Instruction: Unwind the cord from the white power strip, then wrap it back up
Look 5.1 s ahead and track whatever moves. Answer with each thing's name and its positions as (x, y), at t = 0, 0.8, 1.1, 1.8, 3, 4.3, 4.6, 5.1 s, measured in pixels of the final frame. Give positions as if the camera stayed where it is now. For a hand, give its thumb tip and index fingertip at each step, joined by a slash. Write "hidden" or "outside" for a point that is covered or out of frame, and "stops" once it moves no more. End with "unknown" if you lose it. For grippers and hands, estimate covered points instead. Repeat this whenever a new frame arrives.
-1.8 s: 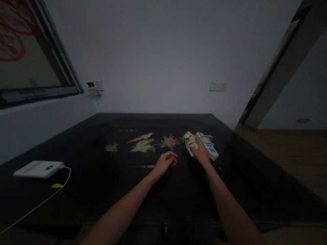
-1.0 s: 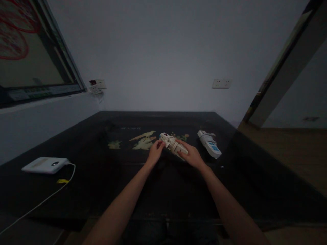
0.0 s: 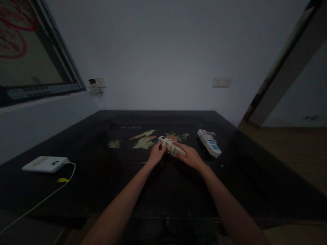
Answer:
white Philips power strip with cord: (171, 146) (171, 146) (171, 147) (171, 146) (170, 148) (177, 147) (176, 140) (190, 131)
left hand: (166, 146)/(167, 146) (169, 147)/(168, 146) (167, 145)/(168, 146) (169, 147)/(170, 146) (163, 143)/(163, 142) (177, 156)/(179, 155) (182, 168)/(190, 164) (175, 144)/(175, 147)
right hand: (179, 155)/(173, 143) (177, 156)/(173, 142) (177, 157)/(174, 142) (176, 157)/(174, 141) (178, 155)/(173, 143) (187, 154)/(180, 139) (184, 148)/(181, 132) (193, 138)/(197, 126)

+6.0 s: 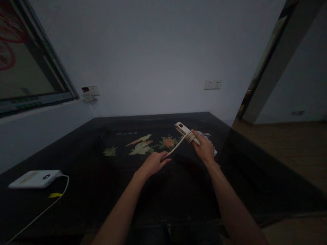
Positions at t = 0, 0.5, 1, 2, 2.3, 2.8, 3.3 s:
white Philips power strip with cord: (188, 134) (187, 135) (178, 148) (161, 125) (179, 114) (190, 156) (175, 96)
left hand: (169, 158)/(169, 160) (167, 155)/(168, 159) (149, 141)/(150, 138) (179, 170)/(190, 162) (165, 161)/(167, 158) (133, 120)/(136, 119) unknown
right hand: (193, 141)/(193, 130) (193, 142)/(193, 131) (187, 153)/(181, 141) (171, 136)/(170, 116) (184, 122)/(185, 107) (199, 160)/(188, 145) (213, 130)/(202, 88)

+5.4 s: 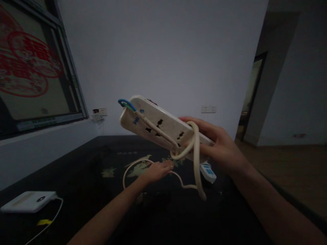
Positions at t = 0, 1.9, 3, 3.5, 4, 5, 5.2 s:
white Philips power strip with cord: (165, 130) (174, 157) (186, 152) (199, 182) (165, 128) (229, 141) (241, 157)
left hand: (171, 171)/(171, 170) (170, 169)/(172, 161) (174, 178)/(177, 180) (157, 145)/(161, 139) unknown
right hand: (184, 144)/(178, 121) (187, 165)/(177, 148) (193, 156)/(190, 147) (211, 185)/(201, 149) (191, 149)/(181, 125) (235, 142)/(233, 133) (247, 155)/(241, 147)

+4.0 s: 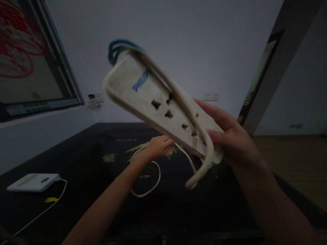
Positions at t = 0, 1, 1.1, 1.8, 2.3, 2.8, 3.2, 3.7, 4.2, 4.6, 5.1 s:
white Philips power strip with cord: (169, 109) (234, 127) (244, 143) (209, 147) (192, 151) (176, 170) (180, 174) (171, 180) (120, 169) (102, 160) (120, 154)
right hand: (199, 132)/(187, 105) (239, 128)/(237, 120) (250, 142)/(244, 134) (218, 151)/(212, 139) (198, 155)/(196, 144) (179, 176)/(182, 161) (183, 185)/(188, 167) (172, 196)/(180, 174) (163, 180)/(159, 180) (120, 190)/(114, 182) (154, 184)/(149, 187)

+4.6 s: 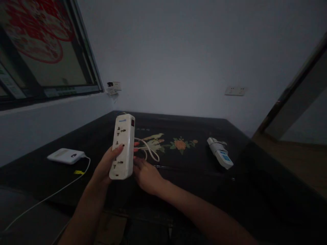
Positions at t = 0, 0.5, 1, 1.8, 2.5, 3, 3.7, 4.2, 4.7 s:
white Philips power strip with cord: (123, 146) (137, 142) (156, 150) (160, 156) (163, 161) (162, 160) (165, 165) (172, 180) (172, 173)
left hand: (128, 146)/(132, 141) (139, 142)/(145, 138) (158, 152)/(161, 145) (160, 160)/(165, 148) (163, 167)/(169, 151) (163, 165)/(168, 153) (165, 171)/(171, 158) (168, 194)/(181, 169) (172, 185)/(179, 156)
right hand: (136, 176)/(131, 167) (168, 175)/(163, 178) (195, 161)/(195, 158) (199, 156)/(199, 155) (201, 156)/(200, 154) (200, 155)/(200, 154) (205, 157)/(204, 157) (196, 152)/(194, 153) (190, 159)/(188, 160)

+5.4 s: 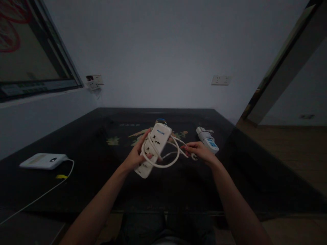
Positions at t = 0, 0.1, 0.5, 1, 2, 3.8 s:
white Philips power strip with cord: (153, 150) (151, 147) (145, 141) (144, 140) (145, 141) (152, 147)
left hand: (153, 156)/(149, 130) (150, 152)/(146, 128) (146, 142)/(140, 126) (146, 139)/(141, 129) (149, 141)/(144, 132) unknown
right hand: (182, 148)/(180, 149) (182, 149)/(180, 150) (183, 148)/(182, 150) (193, 141)/(192, 142) (187, 145)/(184, 142) (163, 145)/(161, 146)

